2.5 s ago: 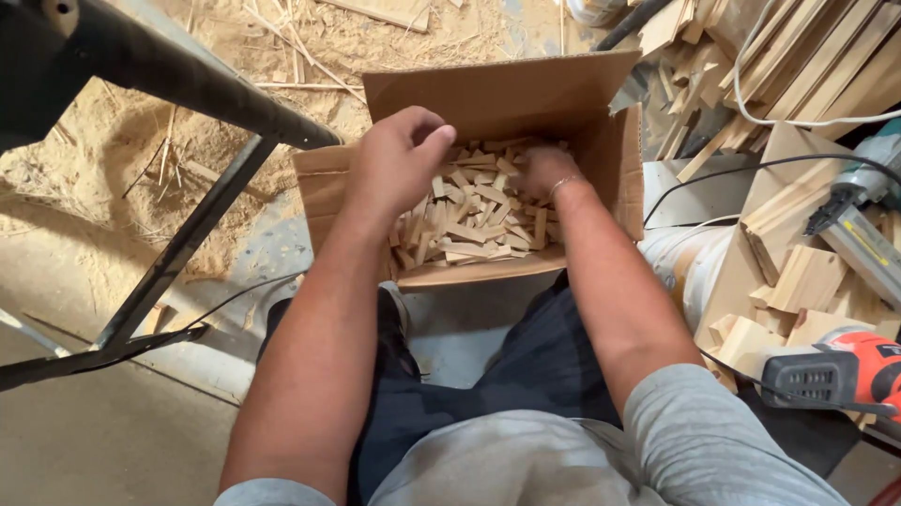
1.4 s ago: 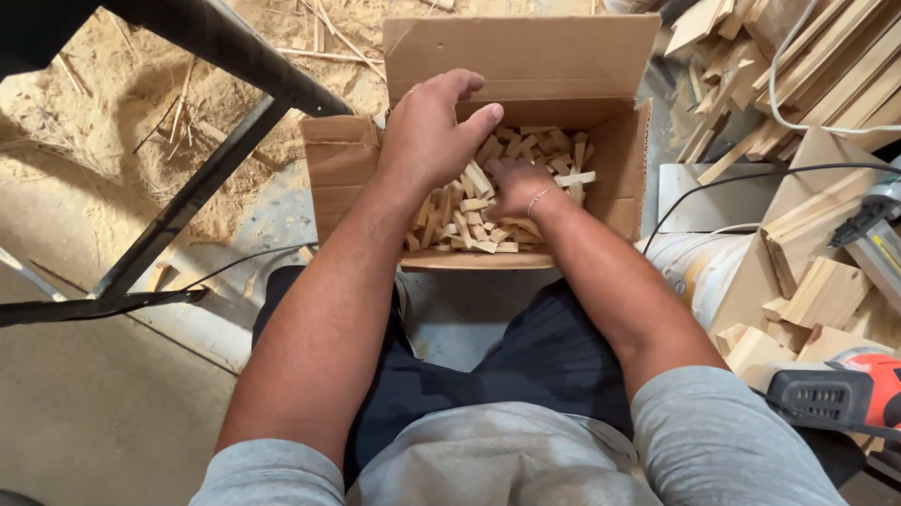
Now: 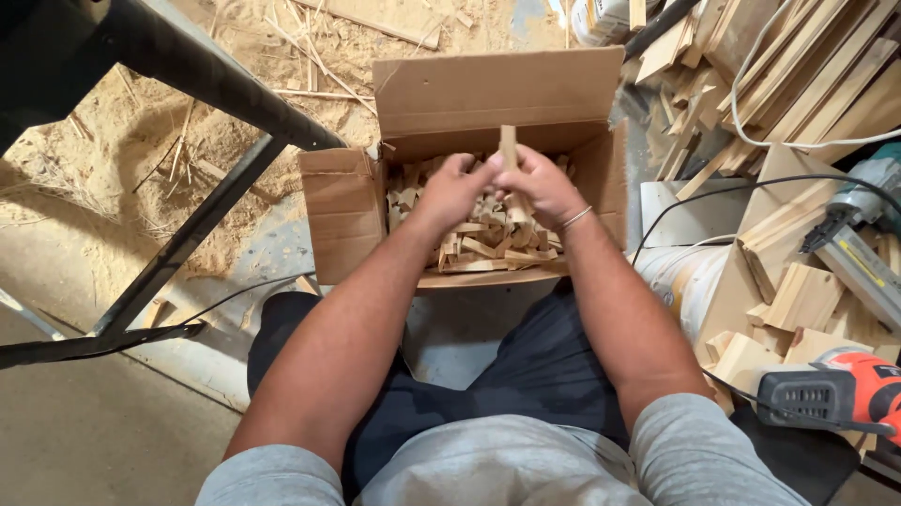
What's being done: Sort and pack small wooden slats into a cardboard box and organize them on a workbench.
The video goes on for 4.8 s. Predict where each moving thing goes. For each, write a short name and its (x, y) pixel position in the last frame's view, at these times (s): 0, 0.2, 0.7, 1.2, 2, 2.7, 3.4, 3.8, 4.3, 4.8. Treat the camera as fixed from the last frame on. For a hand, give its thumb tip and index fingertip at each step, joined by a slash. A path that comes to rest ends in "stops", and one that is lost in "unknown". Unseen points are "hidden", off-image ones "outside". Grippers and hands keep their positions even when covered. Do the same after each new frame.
bundle of wooden slats: (511, 171) (467, 171) (502, 173) (517, 179) (501, 179) (488, 164) (395, 103) (402, 101) (418, 105) (425, 103)
left hand: (511, 167)/(480, 161) (490, 151)/(481, 158) (494, 146)/(505, 158) (501, 174)/(522, 151) (505, 157)/(525, 166) (506, 155)/(497, 153) (409, 78)/(402, 72) (415, 79)/(408, 75) (435, 84)/(425, 77) (442, 86)/(434, 80)
right hand: (492, 179)/(492, 161) (453, 202)/(456, 174) (508, 159)/(505, 135) (559, 139)/(559, 120) (551, 158)/(535, 150) (548, 138)/(525, 125) (495, 198)/(474, 169) (477, 232)/(462, 192) (432, 238)/(460, 182) (437, 243)/(453, 195)

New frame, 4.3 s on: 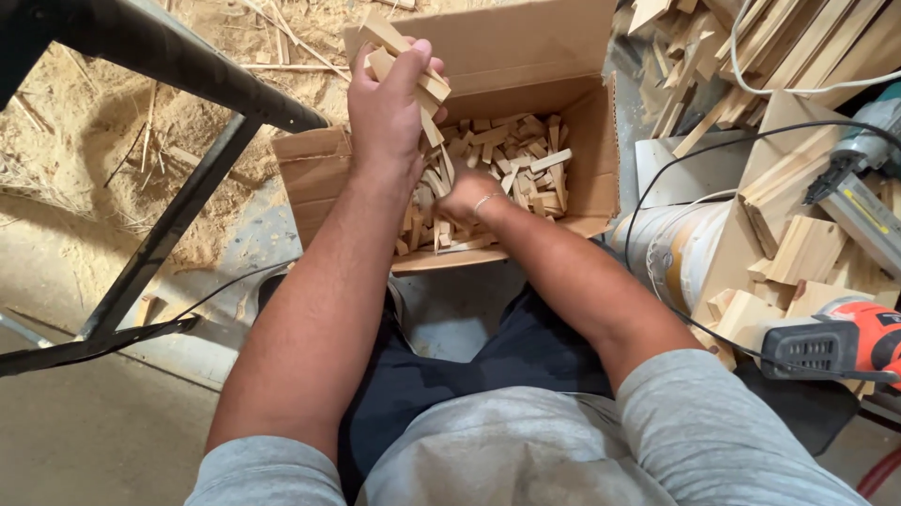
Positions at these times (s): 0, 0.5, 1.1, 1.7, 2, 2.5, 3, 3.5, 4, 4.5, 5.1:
bundle of wooden slats: (407, 74) (414, 72) (418, 74) (447, 110) (478, 104) (483, 100) (468, 111) (454, 99) (454, 97) (455, 91) (452, 87)
handful of long wooden slats: hidden hidden (444, 184) (524, 120) hidden hidden hidden hidden hidden hidden hidden
left hand: (424, 49)/(412, 41) (432, 51)/(422, 45) (435, 51)/(425, 47) (471, 80)/(454, 102) (512, 92)/(505, 100) (504, 106)/(498, 96) (494, 103)/(483, 102) (485, 102)/(475, 94) (483, 97)/(472, 84) (485, 93)/(477, 90) (487, 96)/(480, 90)
right hand: (429, 217)/(454, 156) (435, 222)/(448, 170) (434, 206)/(438, 172) (506, 150)/(498, 103) (491, 123)/(496, 82) (583, 95)/(534, 74) (486, 238)/(504, 210) (506, 227)/(498, 198) (506, 227)/(498, 212) (515, 191)/(511, 182) (514, 193)/(513, 181)

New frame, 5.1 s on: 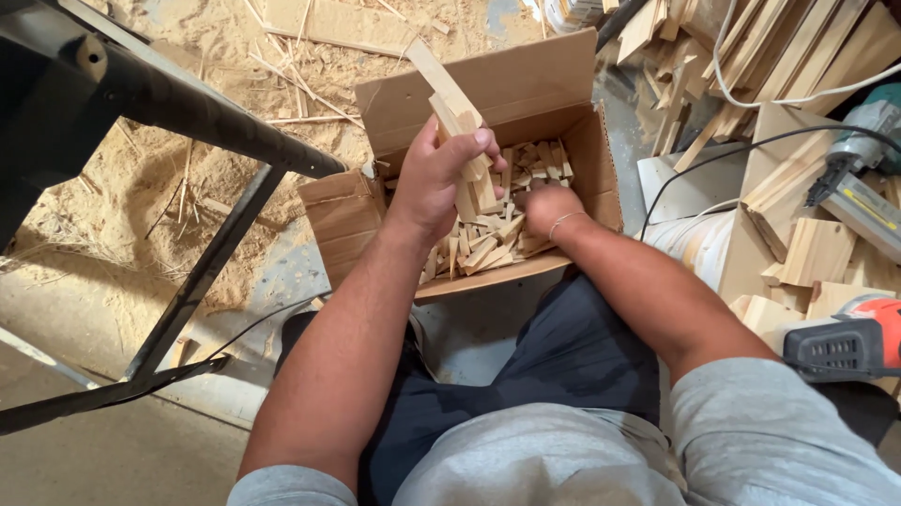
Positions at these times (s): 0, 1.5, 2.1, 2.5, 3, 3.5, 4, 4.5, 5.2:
right hand: (524, 219)/(523, 208) (682, 194)/(640, 134) unknown

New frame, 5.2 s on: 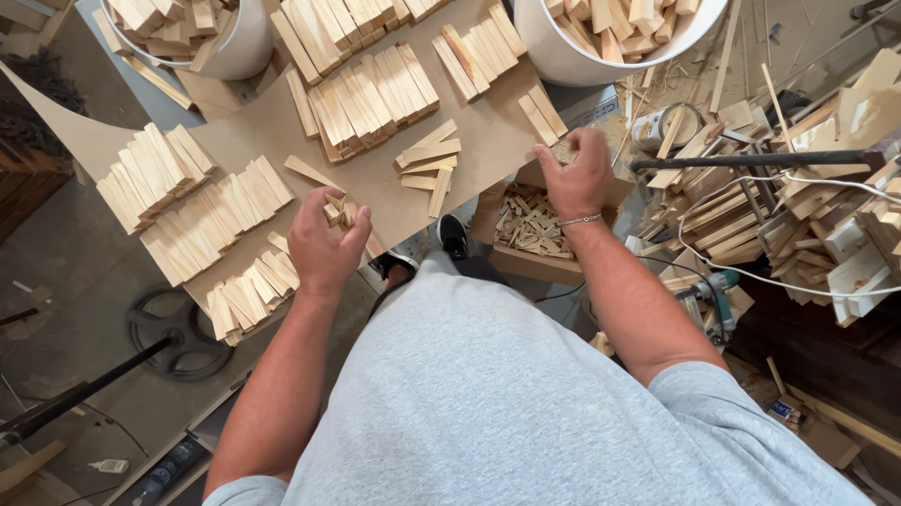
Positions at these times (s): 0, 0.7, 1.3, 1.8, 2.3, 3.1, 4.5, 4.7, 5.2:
bundle of wooden slats: (341, 214) (331, 214) (327, 236) (343, 264) (337, 267) (347, 260) (342, 274) stops
small pale wooden slat: (439, 191) (439, 191) (416, 195) (382, 210) (417, 198) (514, 147) (527, 129) stops
small pale wooden slat: (418, 183) (418, 183) (418, 183) (418, 183) (418, 183) (418, 183) (418, 183) (418, 183) (463, 181)
left hand: (368, 213)/(341, 197) (366, 215)/(340, 200) (362, 236)/(340, 228) (364, 253)/(351, 254) (354, 259)/(341, 256) (368, 250)/(355, 246) (359, 263)/(347, 260) stops
right hand: (535, 145)/(568, 139) (519, 153)/(546, 135) (436, 207)/(431, 192) (398, 226)/(408, 210) (423, 216)/(430, 202) (516, 169)/(524, 168) (506, 162)/(506, 146) (441, 200)/(440, 186) (485, 189)/(482, 190)

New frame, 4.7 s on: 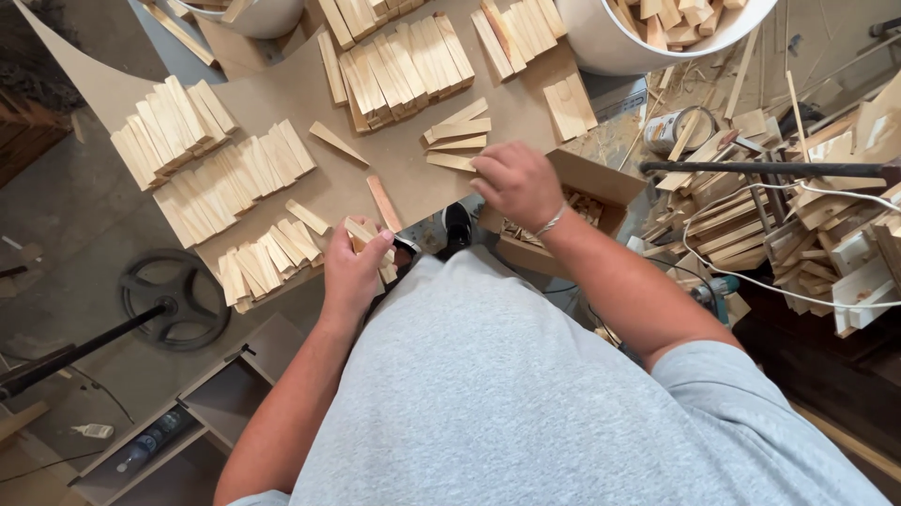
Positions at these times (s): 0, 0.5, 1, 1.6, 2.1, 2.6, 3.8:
bundle of wooden slats: (369, 243) (363, 247) (365, 243) (365, 243) (398, 248) (407, 258) (383, 272)
small pale wooden slat: (452, 162) (493, 161) (541, 140) (550, 122) stops
small pale wooden slat: hidden hidden hidden hidden hidden (452, 176) (422, 213)
left hand: (389, 232)/(375, 229) (383, 234)/(371, 232) (386, 231)/(372, 228) (385, 233)/(372, 228) (408, 238)/(429, 229) (402, 240)/(428, 225) (385, 248)/(387, 247)
right hand: (467, 179)/(467, 165) (514, 171)/(510, 172) (542, 160)/(550, 164) (583, 127)/(587, 133) (456, 206)/(446, 185) (452, 150)/(450, 156) (416, 189)/(419, 176)

